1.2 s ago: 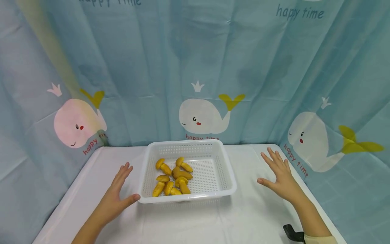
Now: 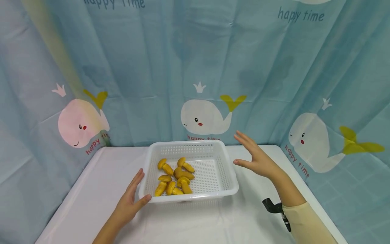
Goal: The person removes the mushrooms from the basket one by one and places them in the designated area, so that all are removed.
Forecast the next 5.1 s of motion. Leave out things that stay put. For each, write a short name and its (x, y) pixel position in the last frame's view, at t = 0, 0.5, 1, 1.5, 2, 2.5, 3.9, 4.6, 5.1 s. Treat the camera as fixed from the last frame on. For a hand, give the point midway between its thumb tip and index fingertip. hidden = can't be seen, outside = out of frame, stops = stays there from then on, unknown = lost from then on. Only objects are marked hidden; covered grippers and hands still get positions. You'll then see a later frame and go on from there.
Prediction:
yellow mushroom: (185, 165) (185, 165) (185, 165) (185, 165) (185, 165) (185, 165) (184, 161) (194, 152) (211, 158)
right hand: (231, 150) (216, 141) (196, 136) (183, 143) (176, 152) (174, 159) (176, 159) (187, 147) (205, 152)

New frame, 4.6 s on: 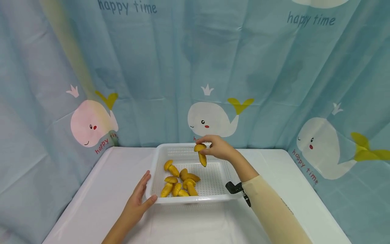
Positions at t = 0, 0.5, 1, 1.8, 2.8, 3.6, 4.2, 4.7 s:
yellow mushroom: (201, 154) (217, 161) (227, 170) (245, 176) (252, 177) (251, 180) stops
right hand: (194, 149) (211, 155) (222, 165) (241, 170) (248, 171) (246, 174) (249, 168) (241, 153)

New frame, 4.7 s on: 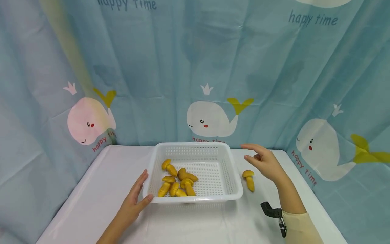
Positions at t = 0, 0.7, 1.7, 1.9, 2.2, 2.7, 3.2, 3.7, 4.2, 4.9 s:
right hand: (240, 153) (194, 139) (160, 155) (159, 158) (160, 161) (160, 166) (162, 166) (162, 167) (156, 158) (164, 158)

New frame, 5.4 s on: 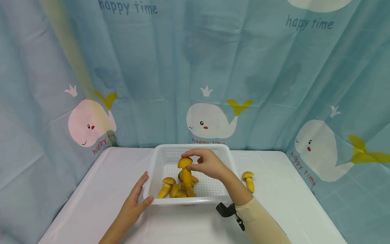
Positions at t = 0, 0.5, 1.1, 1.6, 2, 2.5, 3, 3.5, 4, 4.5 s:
yellow mushroom: (186, 170) (202, 182) (230, 182) (250, 178) (261, 172) (265, 174) (265, 179) stops
right hand: (179, 164) (197, 175) (227, 177) (247, 170) (257, 167) (262, 168) (262, 173) (260, 177) stops

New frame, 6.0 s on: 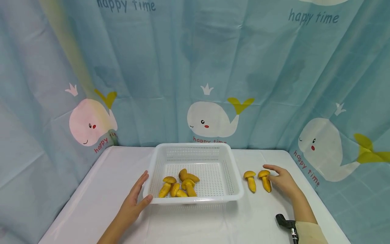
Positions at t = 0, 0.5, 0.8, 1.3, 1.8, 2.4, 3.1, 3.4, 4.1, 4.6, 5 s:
right hand: (263, 173) (260, 165) (252, 161) (235, 162) (219, 158) (192, 151) (176, 159) (176, 161) (176, 171) (178, 176) (178, 176)

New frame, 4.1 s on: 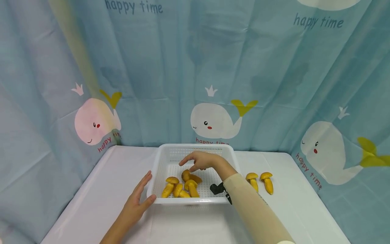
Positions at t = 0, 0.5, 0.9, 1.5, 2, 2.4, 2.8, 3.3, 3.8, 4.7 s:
brownish-yellow mushroom: (191, 177) (191, 177) (191, 177) (191, 177) (189, 167) (191, 162) (200, 159) (219, 166) (242, 172) (272, 167)
right hand: (180, 171) (181, 176) (181, 177) (182, 176) (180, 164) (183, 158) (195, 153) (214, 160) (240, 166) (271, 160)

